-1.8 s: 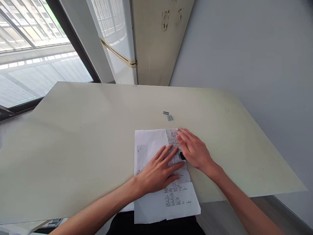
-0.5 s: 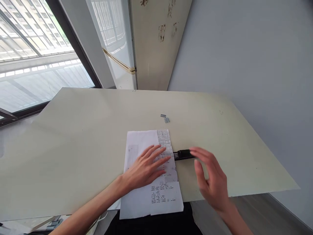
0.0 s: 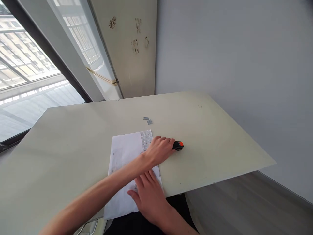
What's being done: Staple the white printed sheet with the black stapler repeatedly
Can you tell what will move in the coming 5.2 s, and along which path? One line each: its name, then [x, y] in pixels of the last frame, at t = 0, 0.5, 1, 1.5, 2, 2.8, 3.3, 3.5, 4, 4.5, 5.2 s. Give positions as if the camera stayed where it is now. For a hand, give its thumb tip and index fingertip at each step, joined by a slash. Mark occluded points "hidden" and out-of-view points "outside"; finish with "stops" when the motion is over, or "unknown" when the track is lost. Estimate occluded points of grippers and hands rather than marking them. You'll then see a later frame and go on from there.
white printed sheet: [132, 171] [180, 152] [192, 132] [192, 135] stops
black stapler: [173, 146] [137, 119] [132, 138] [137, 139] [137, 142] [127, 145] [122, 151] [129, 144] [137, 142] stops
left hand: [175, 150]/[172, 145] [141, 120]/[138, 115] [136, 140]/[135, 137] [131, 143]/[130, 131] [100, 128]/[109, 130] [99, 133]/[109, 132] [102, 136]/[106, 134] [102, 134]/[109, 135] [119, 141]/[121, 132] [121, 141]/[121, 133] [122, 143]/[123, 133]
right hand: [130, 191]/[131, 174] [177, 166]/[175, 150] [198, 135]/[192, 132] [149, 130]/[145, 131] [148, 131]/[144, 133] [126, 144]/[132, 145] [121, 145]/[124, 149] [127, 142]/[134, 140] [136, 142]/[142, 137] stops

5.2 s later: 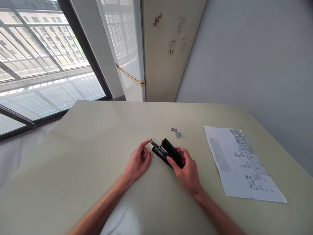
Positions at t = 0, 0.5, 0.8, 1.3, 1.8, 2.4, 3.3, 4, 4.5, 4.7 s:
white printed sheet: [237, 162] [237, 162] [237, 162] [237, 162] [237, 162] [237, 162] [240, 157] [219, 176] [195, 194] [184, 193]
black stapler: [168, 154] [165, 150] [163, 148] [159, 131] [161, 126] stops
silver staple strip: hidden hidden hidden hidden [148, 156] [263, 155] [270, 159] stops
left hand: [151, 154]/[153, 142] [151, 155]/[154, 143] [151, 156]/[153, 143] [140, 141]/[141, 151] [138, 141]/[153, 140] [152, 148]/[152, 152] [149, 136]/[157, 137] [161, 137]/[165, 138] [195, 187]/[202, 172] [182, 187]/[191, 167]
right hand: [169, 156]/[173, 150] [165, 153]/[168, 146] [162, 152]/[166, 146] [159, 134]/[161, 129] [147, 159]/[149, 157] [264, 158]/[263, 158] [244, 183]/[243, 171] [239, 205]/[236, 187] [212, 215]/[212, 196] [202, 214]/[200, 193]

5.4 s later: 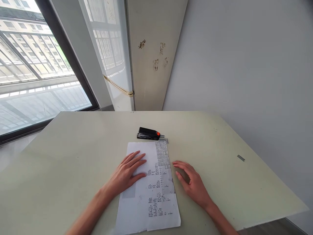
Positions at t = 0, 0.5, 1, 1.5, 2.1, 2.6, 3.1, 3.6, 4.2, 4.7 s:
black stapler: [148, 134] [148, 135] [161, 153] [192, 172] [195, 171] [197, 170] stops
silver staple strip: [163, 140] [163, 140] [163, 140] [163, 140] [163, 140] [163, 140] [163, 140] [163, 138] [163, 141] [164, 153]
left hand: [145, 175]/[147, 162] [138, 167]/[142, 164] [138, 169]/[141, 165] [143, 169]/[146, 166] [164, 170]/[168, 170] [180, 177]/[178, 170] [174, 172]/[172, 171] [164, 144]/[163, 141] [163, 141]/[162, 141] [166, 155]/[166, 153]
right hand: [178, 173]/[173, 167] [155, 139]/[154, 132] [163, 153]/[160, 149] [190, 174]/[186, 169] [205, 156]/[196, 155] [198, 167]/[192, 163] [194, 174]/[194, 169] stops

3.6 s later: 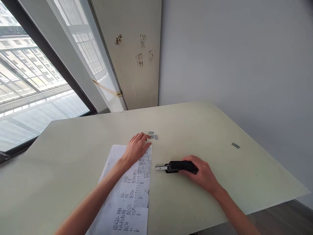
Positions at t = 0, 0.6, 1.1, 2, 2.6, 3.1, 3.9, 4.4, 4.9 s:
white printed sheet: [125, 187] [125, 187] [125, 187] [125, 187] [125, 187] [125, 187] [125, 187] [131, 192] [146, 192]
silver staple strip: [151, 136] [149, 140] [150, 152] [158, 166] [160, 167] [163, 172] hidden hidden hidden
left hand: [151, 142]/[150, 139] [147, 140]/[148, 140] [149, 154]/[152, 152] [160, 167]/[162, 166] [161, 169]/[163, 166] [164, 175]/[165, 172] [156, 157]/[154, 151] [146, 147]/[139, 152] [155, 146]/[149, 152]

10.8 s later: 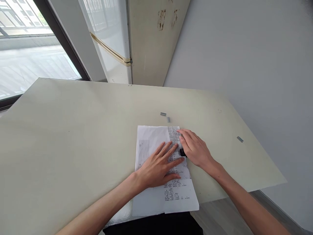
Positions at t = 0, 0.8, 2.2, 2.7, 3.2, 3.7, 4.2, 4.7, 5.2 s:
white printed sheet: [161, 169] [161, 169] [161, 169] [161, 169] [161, 169] [161, 169] [161, 169] [170, 166] [202, 173]
black stapler: [185, 153] [194, 151] [191, 153] [192, 151] [193, 147] [193, 146] [194, 146] [199, 145] [206, 144]
left hand: [181, 179]/[185, 159] [180, 178]/[185, 157] [166, 172]/[172, 152] [163, 167]/[172, 150] [157, 162]/[167, 146] [138, 144]/[142, 126] [124, 146]/[127, 129] [123, 169]/[128, 147] [147, 170]/[155, 152]
right hand: [182, 137]/[176, 132] [177, 139]/[173, 128] [197, 157]/[194, 149] [196, 155]/[194, 148] [197, 151]/[195, 144] [198, 149]/[195, 143] [198, 150]/[196, 144] [204, 149]/[202, 144] [209, 150]/[210, 143]

